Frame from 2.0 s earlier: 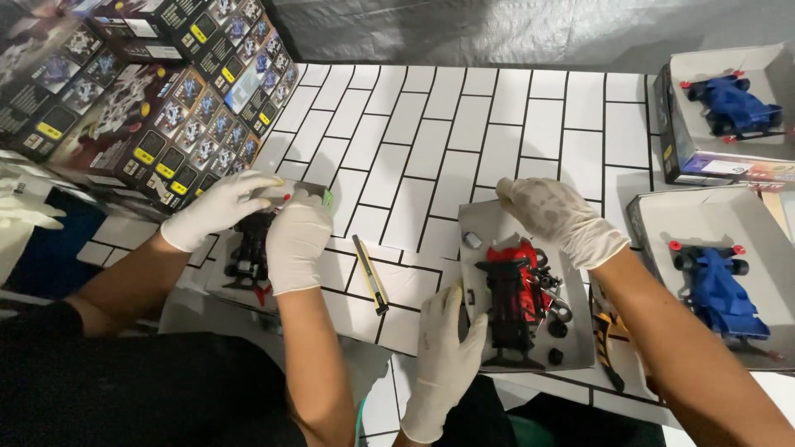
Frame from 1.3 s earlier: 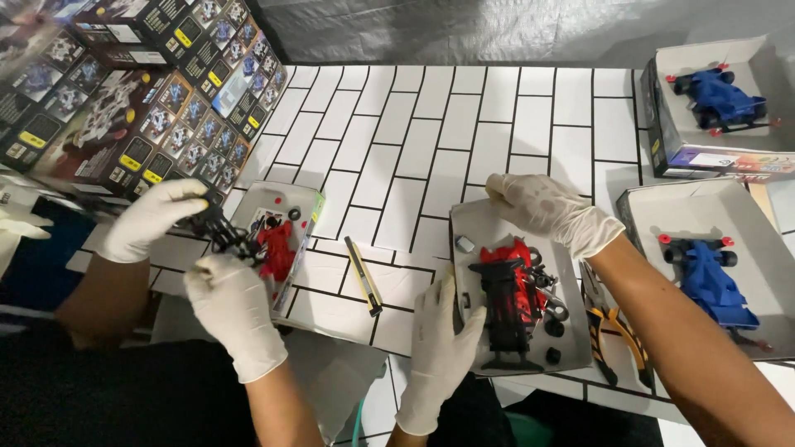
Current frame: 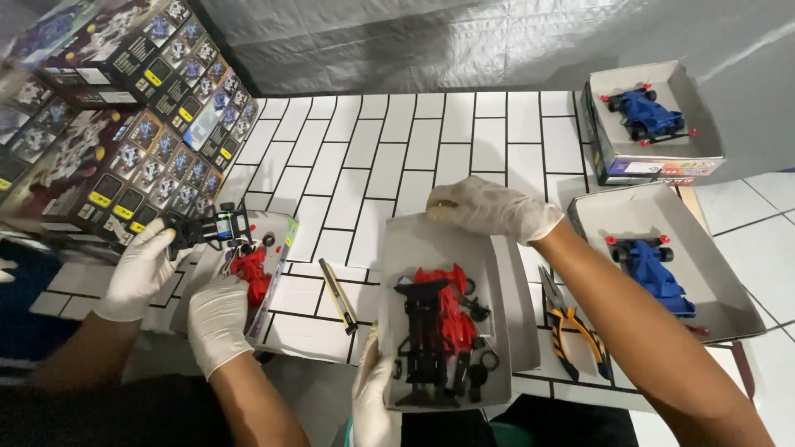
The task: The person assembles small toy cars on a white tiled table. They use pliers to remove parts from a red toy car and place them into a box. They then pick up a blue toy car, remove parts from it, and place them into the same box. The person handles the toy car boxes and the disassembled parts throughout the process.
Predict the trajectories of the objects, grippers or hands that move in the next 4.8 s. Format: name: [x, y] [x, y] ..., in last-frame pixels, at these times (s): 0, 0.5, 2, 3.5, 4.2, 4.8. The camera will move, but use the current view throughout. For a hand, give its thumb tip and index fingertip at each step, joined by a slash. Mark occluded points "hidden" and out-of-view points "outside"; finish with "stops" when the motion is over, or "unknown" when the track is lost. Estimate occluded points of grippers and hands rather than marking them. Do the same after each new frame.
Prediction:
cardboard box tray with red toy car parts: [443, 313] [476, 354] hidden hidden hidden hidden
box lid with colorful blue car artwork: [518, 304] [466, 230] [491, 281] [479, 293] stops
left hand: [384, 360]/[374, 340] [407, 386]/[407, 354] [446, 359]/[422, 312] [491, 391]/[472, 338] [510, 360]/[538, 334] [513, 358]/[538, 336]
right hand: [428, 210]/[432, 218] [482, 200]/[485, 208] [544, 361]/[522, 323] [540, 368]/[567, 322] [542, 364]/[555, 340] [539, 364]/[551, 353]

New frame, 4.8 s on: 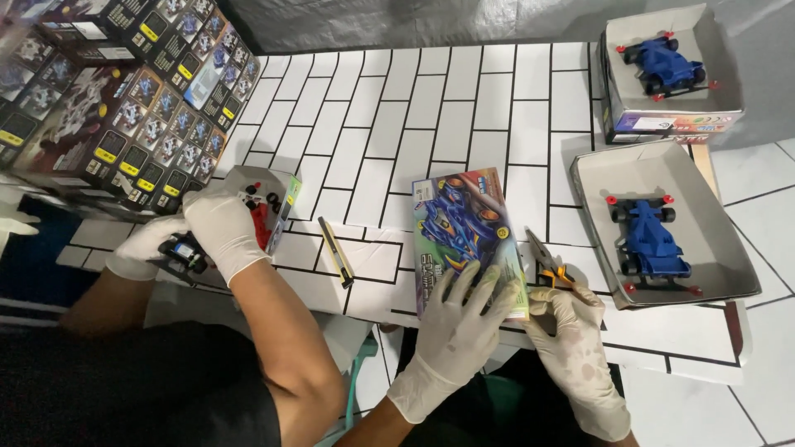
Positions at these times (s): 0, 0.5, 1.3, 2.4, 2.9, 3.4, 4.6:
box lid with colorful blue car artwork: [467, 243] [469, 246] [438, 199] [330, 100] stops
open gray cardboard box tray: [663, 223] [663, 223] [663, 223] [663, 223] [652, 217] [566, 195] [481, 258]
blue toy car body shell: [651, 241] [651, 241] [651, 241] [651, 241] [651, 241] [552, 209] [461, 271]
small red roller: hidden hidden hidden hidden hidden [585, 262] [480, 322]
left hand: [491, 305]/[514, 283] [493, 330]/[494, 292] [400, 273]/[380, 238] [378, 272]/[387, 258] [414, 281]/[417, 269] [449, 291]/[452, 270] [430, 307]/[414, 281]
right hand: [520, 314]/[533, 304] [549, 331]/[542, 295] [466, 232]/[461, 214] [467, 121]/[466, 119] [719, 238]/[715, 223] [631, 211]/[629, 202] [535, 251]/[532, 257]

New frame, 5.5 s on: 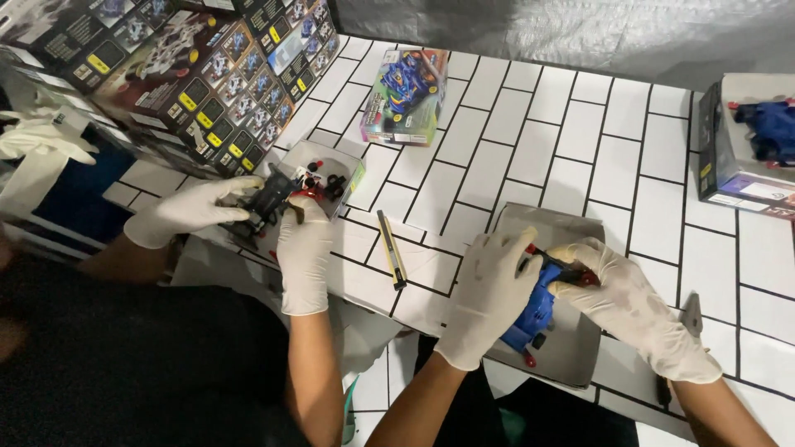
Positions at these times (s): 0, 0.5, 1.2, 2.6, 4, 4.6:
blue toy car body shell: [534, 304] [534, 305] [540, 302] [542, 262] [533, 241] [518, 244]
small red roller: [530, 360] [540, 363] hidden hidden [567, 287] [573, 305]
left hand: [538, 261]/[535, 242] [518, 254]/[525, 243] [558, 312]/[539, 293] [546, 258]/[532, 253] [539, 233]/[500, 210] [523, 237]/[501, 226]
right hand: [290, 205]/[289, 196] [290, 167]/[289, 166] [316, 169]/[319, 172] [280, 201]/[290, 187] [539, 300]/[544, 284] [566, 267]/[564, 254]

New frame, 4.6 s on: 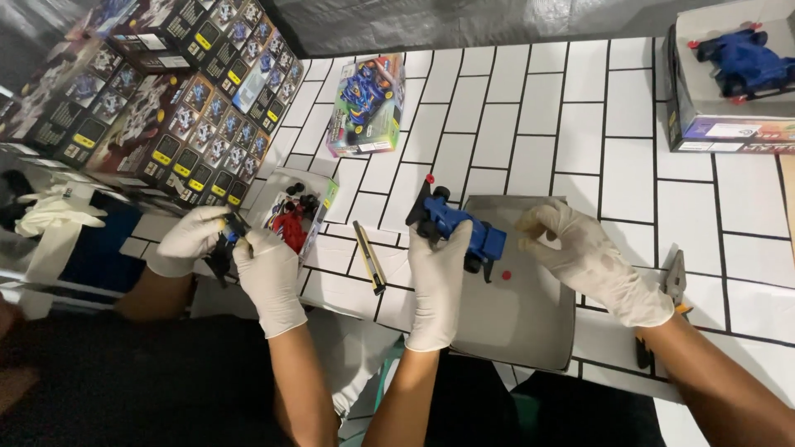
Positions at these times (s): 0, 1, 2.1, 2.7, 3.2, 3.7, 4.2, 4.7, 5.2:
blue toy car body shell: [465, 230] [468, 239] [490, 272] [501, 231] [517, 234] [498, 248] [489, 255] [497, 251] [492, 249]
black toy car chassis with wheels: hidden hidden hidden [455, 255] [469, 272] [464, 253] [455, 251] stops
left hand: [469, 222]/[448, 215] [473, 228]/[454, 223] [492, 258]/[483, 257] [443, 234]/[439, 223] [451, 253]/[441, 247] [461, 215]/[452, 219] [457, 214]/[446, 223] [469, 217]/[464, 217] [449, 220]/[448, 224]
right hand: [519, 245]/[517, 232] [516, 253]/[517, 249] [515, 247]/[515, 240] [508, 254]/[501, 228] [530, 246]/[527, 227] [505, 280]/[494, 243] [512, 278]/[493, 257] stops

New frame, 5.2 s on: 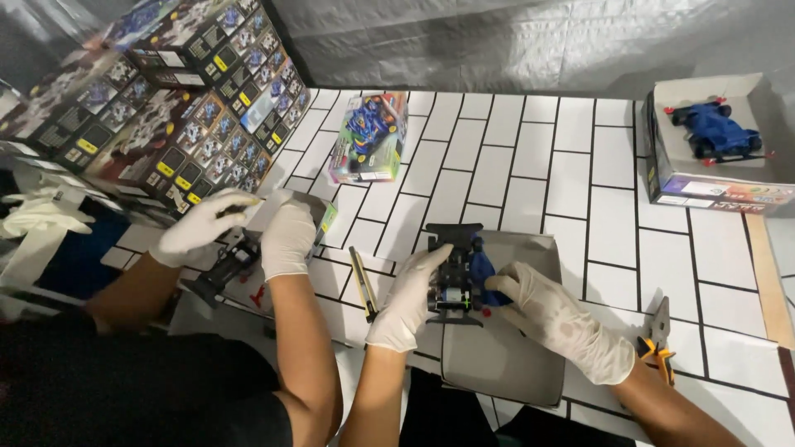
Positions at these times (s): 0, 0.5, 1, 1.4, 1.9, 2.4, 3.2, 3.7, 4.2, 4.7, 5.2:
blue toy car body shell: [486, 276] [489, 273] [492, 288] [492, 256] [491, 266] [502, 286] [505, 295] [501, 292] [521, 296] [526, 309] [526, 309]
black toy car chassis with wheels: [453, 274] [460, 265] [466, 277] [450, 275] [465, 276] [475, 286] [476, 286] [470, 289] [483, 298] [485, 298] [508, 285]
left hand: [448, 245]/[445, 249] [455, 235]/[450, 240] [469, 246]/[473, 252] [452, 239]/[441, 251] [472, 243]/[465, 249] [481, 257]/[490, 263] [487, 257]/[485, 266] [471, 256]/[468, 263] [497, 267]/[490, 266] [490, 265]/[475, 266] [512, 284]/[498, 264]
right hand: [507, 308]/[490, 289] [512, 301]/[499, 287] [504, 321]/[498, 301] [515, 295]/[501, 278] [500, 284]/[500, 284] [508, 315]/[490, 294] [503, 307]/[498, 290] [510, 327]/[518, 298] [526, 278]/[515, 249] [511, 284]/[519, 274] [510, 285]/[514, 276]

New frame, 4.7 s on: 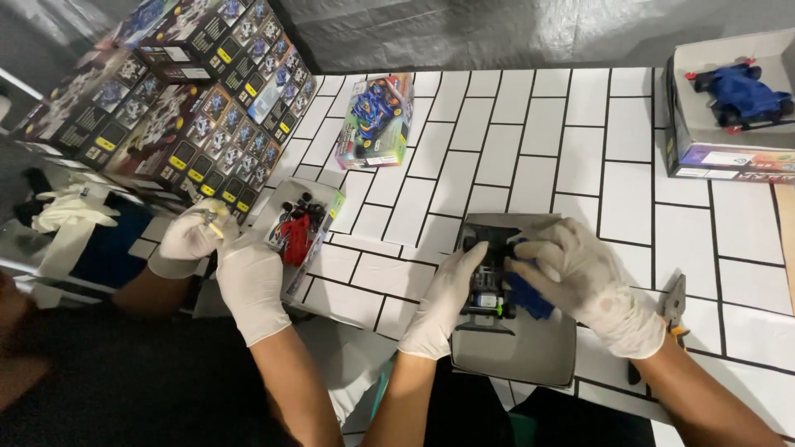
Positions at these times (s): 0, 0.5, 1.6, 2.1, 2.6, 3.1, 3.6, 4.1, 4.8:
black toy car chassis with wheels: [487, 278] [510, 264] [479, 251] [488, 246] [489, 237] [481, 241] [457, 249] [504, 253] [500, 240]
left hand: [488, 244]/[478, 247] [512, 263]/[501, 244] [467, 251]/[461, 235] [481, 256]/[469, 235] [484, 255]/[486, 255] [503, 253]/[502, 245] [478, 272]/[478, 253] [505, 273]/[490, 270] [512, 270]/[497, 269]
right hand: [514, 264]/[521, 253] [512, 265]/[516, 255] [518, 261]/[516, 249] [510, 264]/[511, 245] [513, 260]/[513, 249] [511, 267]/[514, 262] [532, 234]/[538, 250] [517, 273]/[510, 263] [537, 233]/[523, 242]

